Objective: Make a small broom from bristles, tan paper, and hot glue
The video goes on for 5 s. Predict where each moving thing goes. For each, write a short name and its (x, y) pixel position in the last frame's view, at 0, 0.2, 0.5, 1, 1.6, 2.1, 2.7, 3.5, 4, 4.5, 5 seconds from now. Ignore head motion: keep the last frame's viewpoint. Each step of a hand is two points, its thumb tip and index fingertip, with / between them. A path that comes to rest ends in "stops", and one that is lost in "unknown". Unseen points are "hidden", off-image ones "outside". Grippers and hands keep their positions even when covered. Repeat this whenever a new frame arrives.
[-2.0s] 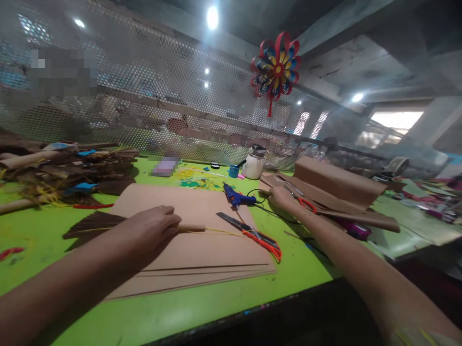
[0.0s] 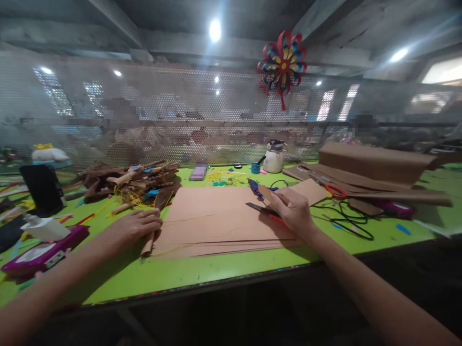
long strip of tan paper: (303, 192) (296, 194) (266, 216) (252, 223) (244, 232) (248, 225) (242, 229) (244, 231) (242, 226) stops
right hand: (273, 197)/(269, 201) (264, 203)/(258, 205) (225, 224)/(226, 228) (256, 234)/(252, 239) (258, 239)/(254, 244) (294, 230)/(289, 234) (294, 236)/(292, 244) (296, 233)/(291, 240) (290, 218)/(309, 223) (292, 225)/(308, 229) (292, 225)/(304, 229)

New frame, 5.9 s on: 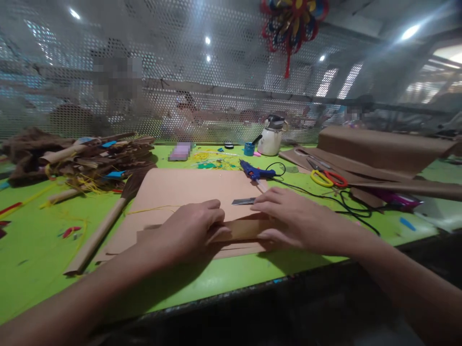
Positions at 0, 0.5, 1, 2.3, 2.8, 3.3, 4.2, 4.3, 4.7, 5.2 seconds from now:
long strip of tan paper: (237, 230) (231, 226) (235, 229) (226, 224) (217, 223) (219, 222) (218, 230) (219, 230) (219, 234) (211, 238)
left hand: (228, 230)/(215, 237) (222, 224)/(219, 233) (223, 223)/(215, 236) (226, 225)/(223, 230) (222, 257)/(225, 257) (221, 259)/(227, 252) (191, 263)/(206, 249) (181, 264)/(199, 249) (142, 277)/(165, 256) (121, 285)/(145, 263)
right hand: (264, 234)/(256, 216) (246, 222)/(247, 227) (264, 217)/(267, 221) (232, 258)/(229, 247) (237, 253)/(232, 248) (241, 261)/(234, 243) (282, 250)/(275, 236) (286, 249)/(280, 236) (289, 252)/(283, 238) (290, 257)/(282, 243)

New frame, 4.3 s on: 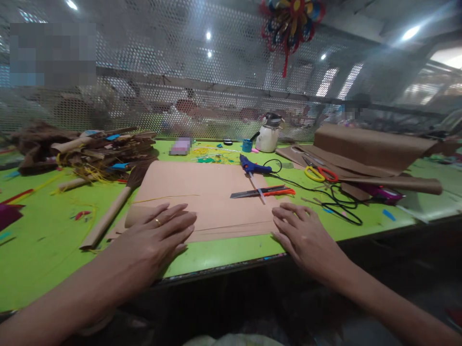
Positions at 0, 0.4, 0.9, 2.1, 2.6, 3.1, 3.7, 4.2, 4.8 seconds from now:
long strip of tan paper: (215, 215) (216, 218) (208, 222) (215, 223) (209, 221) (193, 223) (202, 217) (203, 220) (196, 226)
left hand: (181, 242)/(197, 231) (147, 252)/(167, 236) (129, 257)/(149, 241) unknown
right hand: (275, 232)/(271, 223) (277, 235)/(274, 224) (278, 239)/(273, 229) (298, 218)/(289, 217) (251, 214)/(252, 213) (261, 220)/(267, 224) (263, 216)/(263, 220) (210, 220)/(219, 219) (202, 223)/(205, 230)

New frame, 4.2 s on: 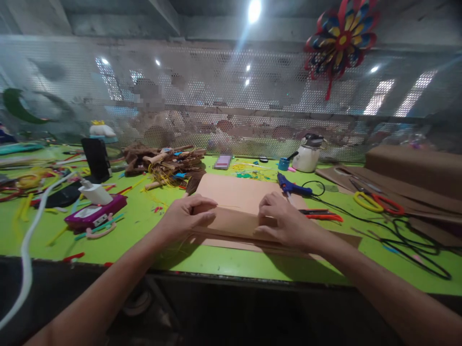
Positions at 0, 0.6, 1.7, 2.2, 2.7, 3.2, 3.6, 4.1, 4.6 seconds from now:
long strip of tan paper: (249, 226) (241, 230) (240, 227) (240, 225) (244, 237) stops
left hand: (214, 213)/(216, 208) (205, 230)/(203, 227) (210, 221)/(212, 213) (208, 220)/(208, 216) (208, 222)/(207, 224) (209, 224)/(208, 224) (207, 219)/(205, 224) (210, 243)/(211, 244) (205, 245)/(208, 244)
right hand: (255, 228)/(263, 228) (247, 229)/(250, 236) (243, 226)/(249, 230) (243, 225)/(249, 230) (228, 237)/(218, 232) (227, 241)/(211, 238) (223, 243)/(210, 240) (226, 241)/(209, 239) (238, 242)/(223, 241)

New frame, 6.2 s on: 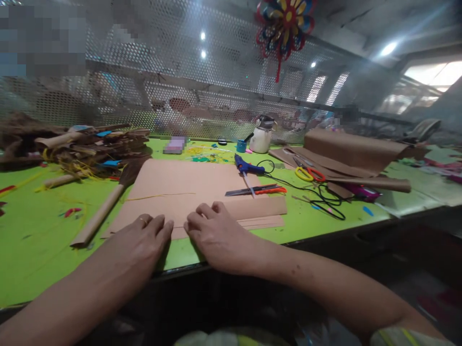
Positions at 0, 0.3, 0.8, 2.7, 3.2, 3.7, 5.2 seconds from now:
long strip of tan paper: (220, 211) (208, 211) (213, 214) (217, 210) (218, 206) (214, 210) (225, 216)
orange utility knife: (258, 191) (258, 191) (258, 191) (258, 191) (258, 187) (287, 201) (323, 236)
right hand: (198, 240)/(191, 237) (220, 238)/(210, 233) (271, 220)/(265, 221) (274, 205)/(271, 203) (273, 190)/(266, 184) (300, 206)/(290, 202) (340, 245)/(321, 233)

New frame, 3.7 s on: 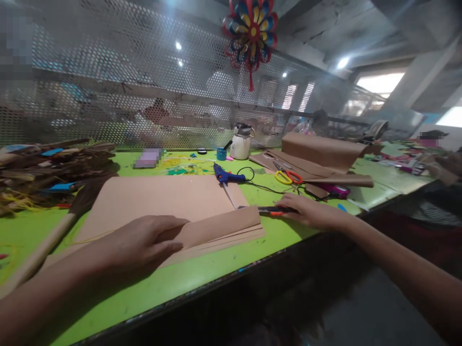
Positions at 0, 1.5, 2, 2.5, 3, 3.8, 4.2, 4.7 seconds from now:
long strip of tan paper: (191, 232) (203, 238) (194, 240) (191, 239) (188, 239) (186, 240) (182, 241) (192, 258)
orange utility knife: (269, 210) (305, 245) (306, 252) (301, 254) (308, 272) (280, 272) (261, 274) (281, 275)
left hand: (183, 241)/(190, 229) (204, 239)/(215, 229) (232, 247)/(247, 243) (232, 246)/(246, 241) (233, 245)/(245, 242) (232, 244)/(245, 240) (233, 244)/(244, 241) (254, 241)/(249, 245)
right hand: (282, 215)/(273, 211) (322, 253)/(303, 241) (320, 263)/(301, 247) (311, 265)/(293, 250) (321, 283)/(299, 261) (297, 287)/(278, 267) (273, 289)/(256, 270) (293, 285)/(274, 268)

